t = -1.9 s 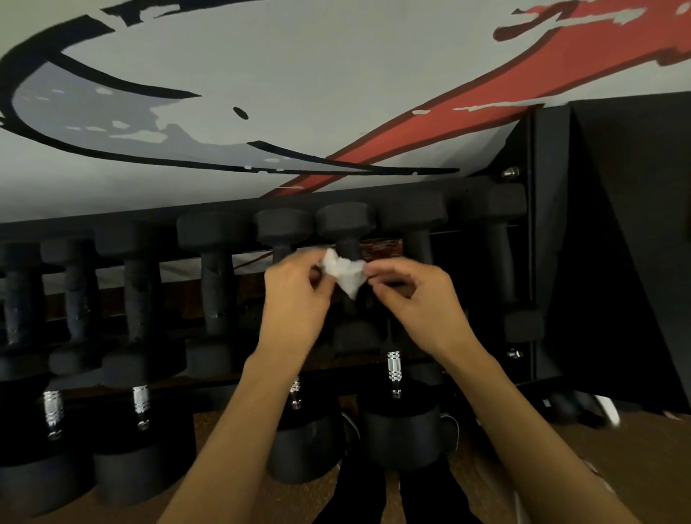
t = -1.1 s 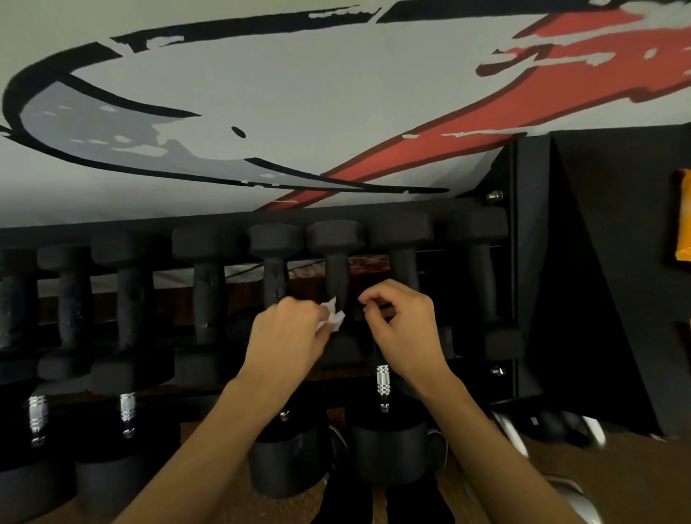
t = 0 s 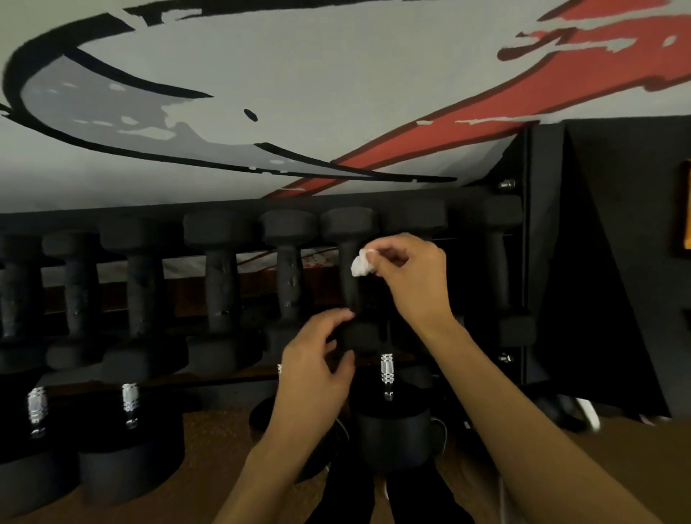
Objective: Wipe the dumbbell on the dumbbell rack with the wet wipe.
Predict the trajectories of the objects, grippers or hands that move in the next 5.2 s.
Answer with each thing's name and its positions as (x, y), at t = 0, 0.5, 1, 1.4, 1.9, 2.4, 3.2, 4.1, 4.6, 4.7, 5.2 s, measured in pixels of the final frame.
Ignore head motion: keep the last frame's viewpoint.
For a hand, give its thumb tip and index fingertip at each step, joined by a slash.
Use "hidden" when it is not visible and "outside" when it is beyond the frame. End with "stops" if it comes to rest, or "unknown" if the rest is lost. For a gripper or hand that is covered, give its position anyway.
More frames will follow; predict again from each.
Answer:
crumpled white wet wipe: (362, 263) (364, 307) (353, 279) (410, 267) (415, 299) (407, 296) (288, 314) (292, 305) (286, 304) (286, 312) (280, 298)
left hand: (350, 352)/(356, 308) (355, 354)/(360, 317) (355, 355)/(361, 317) (347, 352)/(359, 318) (345, 353)/(359, 318) (278, 363)/(288, 334) (279, 366)/(290, 328) (282, 364)/(291, 329) (270, 344)/(278, 312) (272, 344)/(281, 316) (269, 352)/(284, 327)
right hand: (369, 256)/(366, 253) (360, 308)/(363, 305) (355, 283)/(355, 274) (414, 274)/(406, 259) (420, 302)/(409, 299) (413, 298)/(401, 289) (301, 320)/(285, 308) (302, 309)/(292, 296) (298, 307)/(287, 299) (298, 315)/(287, 306) (292, 299)/(280, 291)

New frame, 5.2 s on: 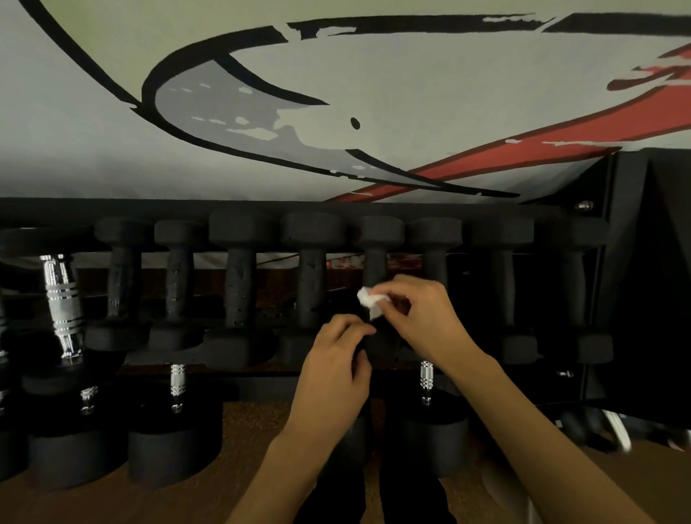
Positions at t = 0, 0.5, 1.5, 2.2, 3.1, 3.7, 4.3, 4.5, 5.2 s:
crumpled white wet wipe: (370, 299) (369, 266) (384, 313) (383, 316) (372, 304) (386, 307) (323, 300) (314, 258) (308, 322)
left hand: (365, 350)/(380, 327) (361, 352)/(377, 329) (365, 348)/(378, 328) (381, 336)/(383, 301) (361, 320)/(372, 314) (376, 317)/(394, 308) (292, 315)/(293, 295) (284, 294)/(281, 266) (293, 310)/(299, 282)
right hand: (382, 301)/(371, 293) (377, 266)/(368, 255) (396, 315)/(388, 312) (392, 319)/(386, 311) (411, 309)/(402, 293) (408, 306)/(398, 293) (341, 305)/(341, 305) (329, 263)/(322, 251) (319, 321)/(307, 313)

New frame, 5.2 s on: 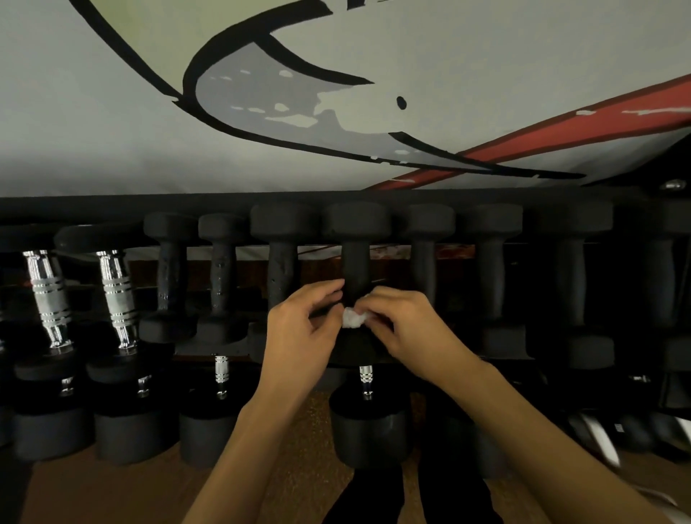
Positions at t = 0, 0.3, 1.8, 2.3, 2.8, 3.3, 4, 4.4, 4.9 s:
crumpled white wet wipe: (353, 318) (368, 253) (339, 253) (345, 262) (348, 255) (351, 311) (363, 284) (351, 301) (360, 306)
left hand: (338, 306)/(343, 276) (339, 315)/(343, 284) (317, 261)/(323, 248) (345, 276)/(344, 267) (341, 257)/(350, 244) (343, 321)/(354, 315) (364, 299)/(379, 288) (350, 359)/(350, 328) (354, 353)/(353, 328)
right hand: (364, 317)/(351, 308) (381, 254)/(373, 251) (386, 293)/(378, 274) (387, 296)/(377, 289) (387, 299)/(376, 297) (384, 300)/(375, 298) (366, 308)/(361, 282) (360, 308)/(359, 300) (365, 312)/(364, 308)

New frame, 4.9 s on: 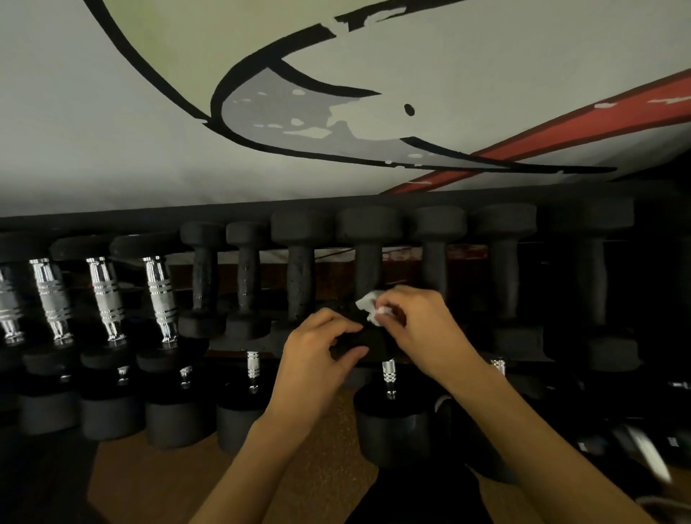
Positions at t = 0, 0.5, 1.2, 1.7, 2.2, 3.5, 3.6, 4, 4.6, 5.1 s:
crumpled white wet wipe: (373, 306) (370, 276) (351, 301) (347, 308) (363, 300) (310, 276) (309, 298) (305, 272) (303, 277) (309, 295)
left hand: (366, 350)/(364, 326) (369, 348)/(367, 324) (347, 361)/(362, 320) (291, 352)/(304, 325) stops
right hand: (378, 311)/(376, 308) (378, 280)/(376, 279) (356, 308)/(354, 310) (355, 314)/(353, 313) (369, 307)/(366, 304) (322, 276)/(311, 273) (324, 296)/(312, 295) (317, 257)/(311, 249) (313, 275)/(309, 267) (310, 302)/(307, 302)

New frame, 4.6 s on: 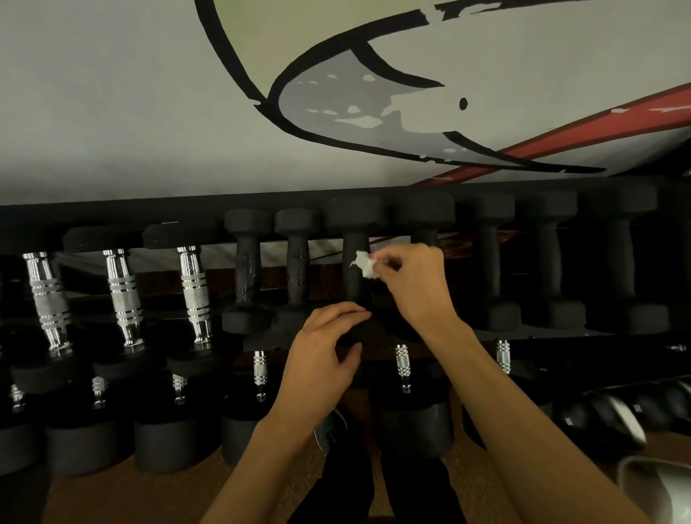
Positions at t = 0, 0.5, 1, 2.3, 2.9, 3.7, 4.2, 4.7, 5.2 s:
crumpled white wet wipe: (364, 264) (370, 281) (354, 242) (341, 297) (368, 273) (289, 252) (290, 237) (290, 292) (286, 290)
left hand: (359, 346)/(370, 311) (360, 342)/(371, 310) (358, 335)/(372, 310) (337, 308)/(345, 300) (367, 292)/(374, 282) (292, 326)/(293, 299) (291, 324)/(280, 282) (283, 318)/(275, 280) (275, 313)/(271, 281)
right hand: (376, 261)/(370, 253) (372, 288)/(369, 288) (370, 239)/(366, 232) (384, 291)/(371, 279) (371, 288)/(365, 267) (296, 256)/(293, 249) (296, 246)/(295, 234) (294, 295)/(286, 293) (286, 297)/(276, 298)

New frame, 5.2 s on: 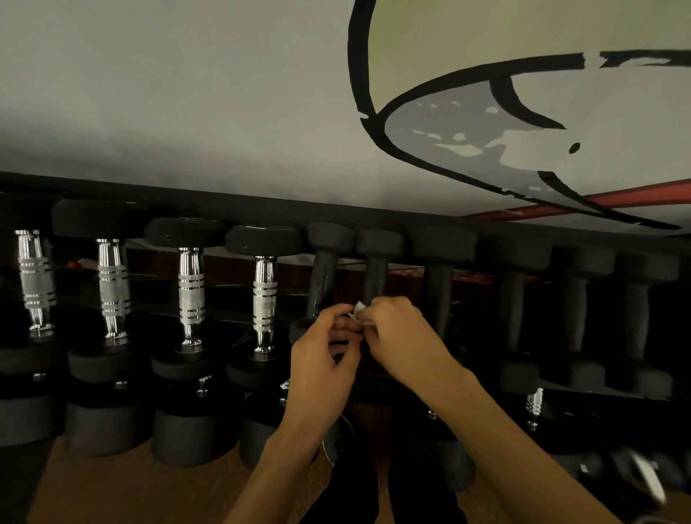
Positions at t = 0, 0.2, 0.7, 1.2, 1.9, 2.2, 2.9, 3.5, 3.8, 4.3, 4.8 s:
crumpled white wet wipe: (361, 312) (369, 276) (365, 288) (353, 320) (350, 294) (313, 264) (325, 299) (318, 288) (309, 306) (330, 301) (314, 306)
left hand: (357, 340)/(356, 306) (354, 340)/(355, 308) (350, 325)/(352, 298) (338, 322)/(345, 302) (321, 333)/(336, 319) (307, 335)/(320, 325) (319, 293)/(318, 279) (314, 298)/(313, 283) (298, 310)/(304, 301) (319, 325)/(335, 309) (300, 334)/(305, 303)
right hand: (361, 320)/(347, 319) (378, 280)/(368, 268) (365, 291)/(357, 285) (358, 324)/(368, 335) (356, 296)/(344, 279) (317, 268)/(312, 256) (347, 305)/(334, 280) (358, 303)/(343, 297) (358, 306)/(343, 300) (333, 320)/(333, 281) (323, 302)/(328, 303)

